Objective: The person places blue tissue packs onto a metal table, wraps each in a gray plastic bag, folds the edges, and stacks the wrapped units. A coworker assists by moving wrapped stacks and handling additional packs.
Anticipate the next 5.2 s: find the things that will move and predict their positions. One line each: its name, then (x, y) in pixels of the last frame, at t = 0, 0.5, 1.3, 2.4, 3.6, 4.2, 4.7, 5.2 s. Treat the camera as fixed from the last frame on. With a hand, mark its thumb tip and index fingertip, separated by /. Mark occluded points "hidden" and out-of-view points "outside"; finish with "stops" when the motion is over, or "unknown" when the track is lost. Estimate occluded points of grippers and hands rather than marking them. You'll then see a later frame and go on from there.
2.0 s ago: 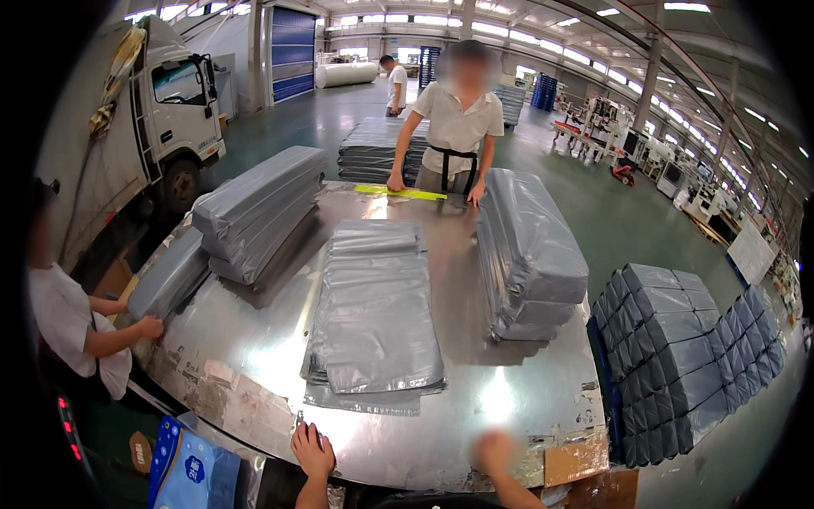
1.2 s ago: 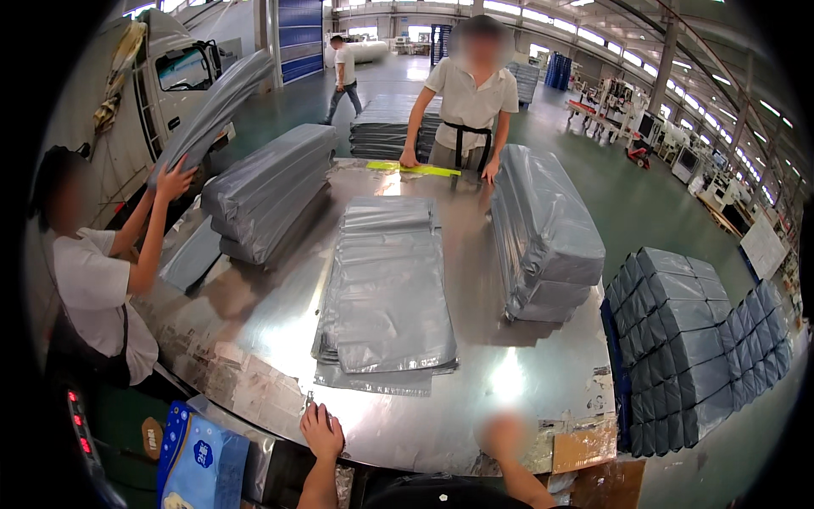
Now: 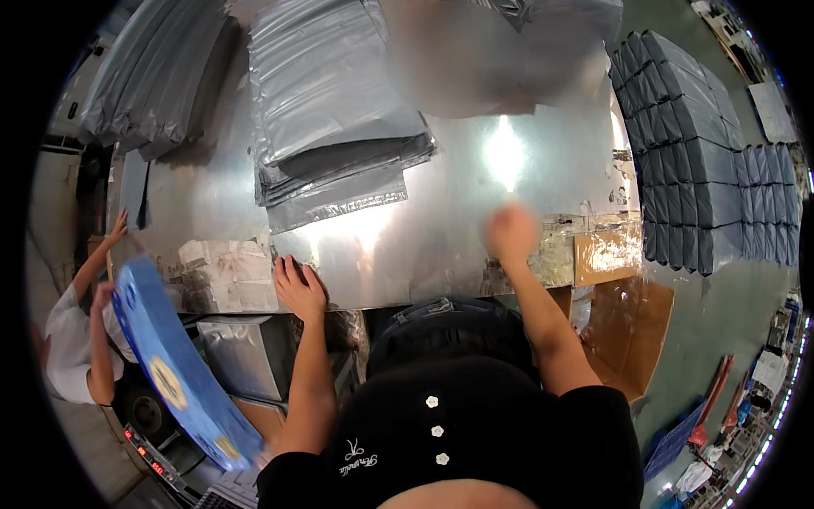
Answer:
left hand: (305, 267)/(288, 256) (305, 260)/(289, 249) (313, 270)/(297, 260) (304, 277)/(291, 271) (314, 262)/(297, 255) (360, 332)/(362, 332) (369, 351)/(369, 349) (367, 354)/(366, 351)
right hand: (497, 214)/(502, 216) (506, 215)/(510, 217) (497, 213)/(503, 215) (486, 212)/(490, 212) (348, 387)/(345, 379) (332, 292)/(331, 286) (335, 295)/(338, 288) (339, 295)/(339, 285)

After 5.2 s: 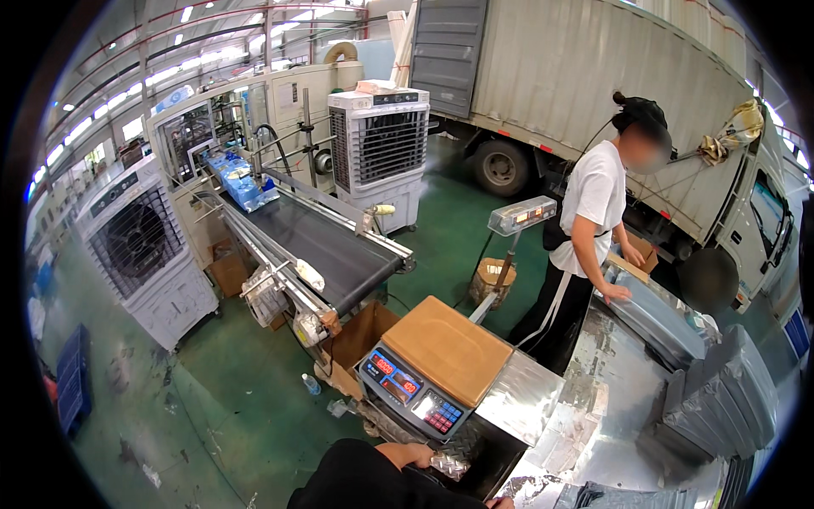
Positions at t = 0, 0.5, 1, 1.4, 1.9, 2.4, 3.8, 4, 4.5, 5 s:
blue tissue pack: (239, 179) (239, 179) (239, 179) (239, 179) (239, 179) (239, 179) (239, 179) (239, 179) (435, 331) (492, 368)
left hand: (428, 466)/(428, 462) (427, 468)/(425, 465) (426, 468)/(422, 466) (427, 468)/(423, 465) (426, 468)/(422, 465) (423, 469)/(424, 465) (495, 438)/(496, 443) (499, 374)/(500, 379) (380, 234)/(369, 230) (425, 278)/(428, 292)

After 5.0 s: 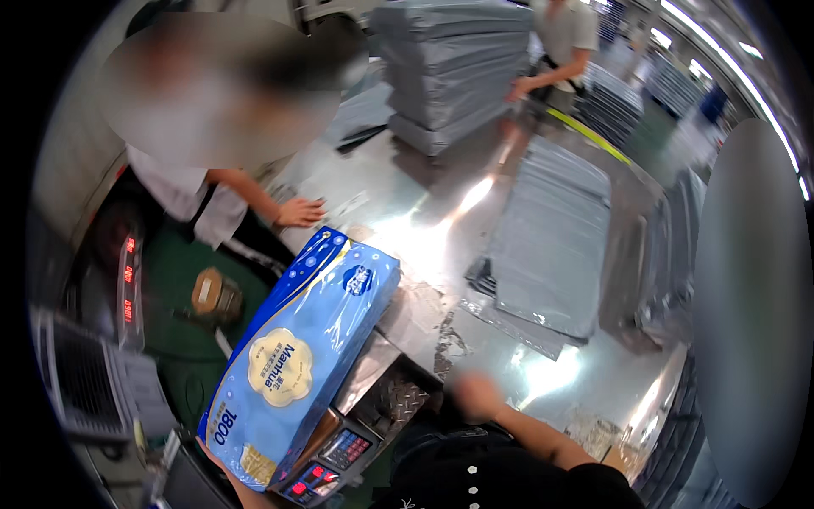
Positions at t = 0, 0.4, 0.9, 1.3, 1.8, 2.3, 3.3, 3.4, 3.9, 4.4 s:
blue tissue pack: (299, 354) (430, 293) (547, 290) (612, 353) (620, 379) (550, 399) (547, 283) (541, 286) (505, 410) hidden
gray plastic bag: (553, 242) (553, 242) (553, 242) (553, 242) (573, 229) (589, 220) (576, 186) (569, 186) (569, 278) (595, 277)
left hand: (197, 426)/(212, 421) (391, 424)/(370, 425) (503, 345)/(495, 339) (535, 334)/(534, 334) (528, 295)/(531, 289) (554, 261)/(543, 256) (526, 210)/(520, 201) (523, 211)/(518, 207) (472, 373)/(467, 375) (499, 364)/(488, 363)
right hand: (459, 394)/(461, 388) (479, 345)/(476, 340) (551, 279)/(556, 265) (634, 394)/(655, 344) (623, 408)/(660, 371) (603, 400)/(587, 384) (587, 236)/(592, 232) (580, 240)/(582, 237) (548, 411)/(541, 405) (575, 398)/(571, 405)

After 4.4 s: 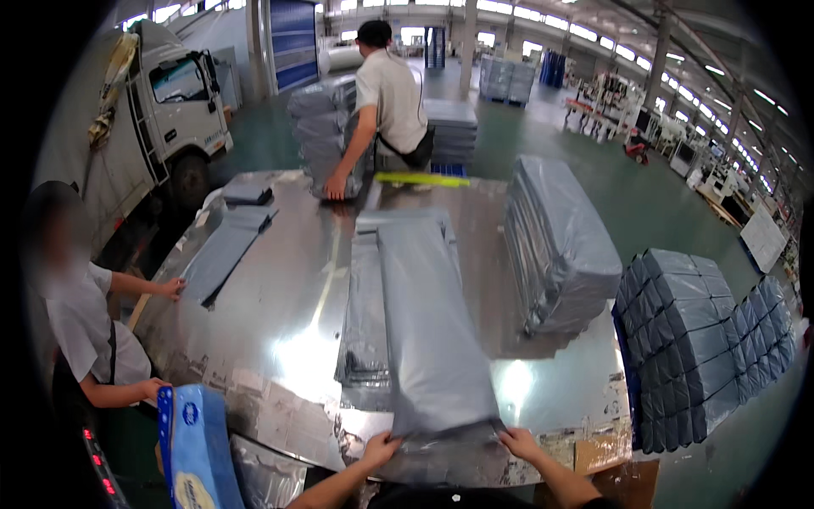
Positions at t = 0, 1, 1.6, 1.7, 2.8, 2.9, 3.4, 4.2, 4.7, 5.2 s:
gray plastic bag: (432, 333) (430, 341) (430, 351) (434, 349) (434, 330) (435, 325) (443, 309) (613, 158) (625, 169) (429, 365)
left hand: (403, 440)/(396, 442) (387, 460)/(394, 460) (393, 446)/(392, 433) (424, 441)/(435, 429) (381, 418)/(373, 417) (378, 416)/(371, 415) (385, 380)/(394, 378) (584, 231)/(557, 208) (581, 267)/(561, 237) (388, 429)/(389, 435)
right hand: (496, 433)/(499, 439) (388, 460)/(389, 454) outside (475, 484)/(472, 475) (484, 432)/(487, 420) (492, 424)/(495, 419) (472, 373)/(471, 371) (655, 246)/(639, 236) (644, 246)/(643, 250) (452, 433)/(458, 430)

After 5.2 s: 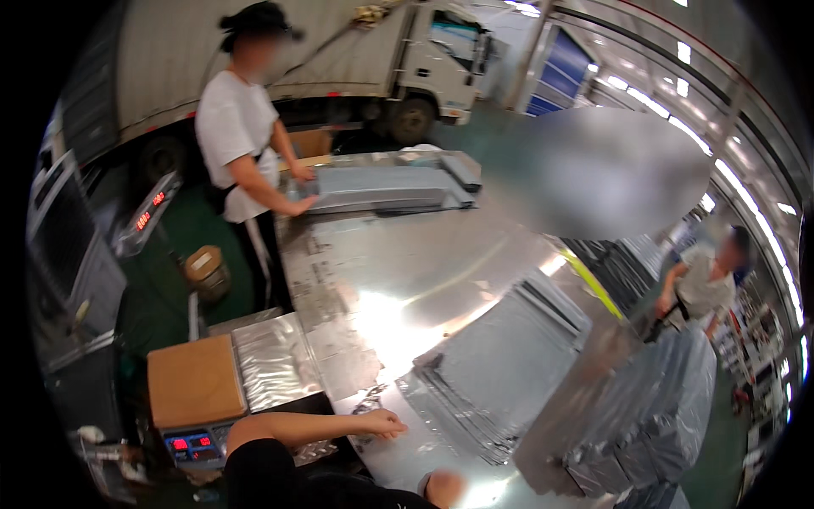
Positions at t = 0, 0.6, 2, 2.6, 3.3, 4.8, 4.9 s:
left hand: (410, 430)/(401, 434) (358, 425)/(358, 434) (362, 431)/(353, 395) (336, 412)/(321, 378) unknown
right hand: (439, 476)/(444, 478) (442, 471)/(448, 463) (431, 444)/(437, 442) stops

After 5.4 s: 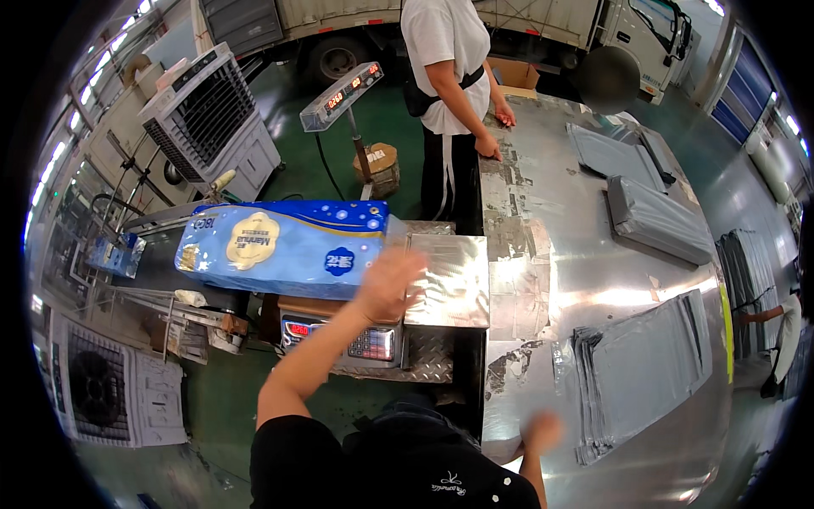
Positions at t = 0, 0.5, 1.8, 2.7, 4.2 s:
blue tissue pack: (282, 248) (348, 258) (588, 394) (540, 450) (503, 495)
gray plastic bag: (646, 369) (646, 369) (646, 369) (662, 369) (603, 415)
left hand: (416, 285)/(423, 262) (227, 242)/(219, 248) (544, 414)/(546, 400) (633, 362)/(634, 356) (493, 417)/(492, 411)
right hand: (542, 416)/(549, 413) (543, 419)/(546, 421) (607, 425)/(600, 418) outside (519, 491)/(525, 484)

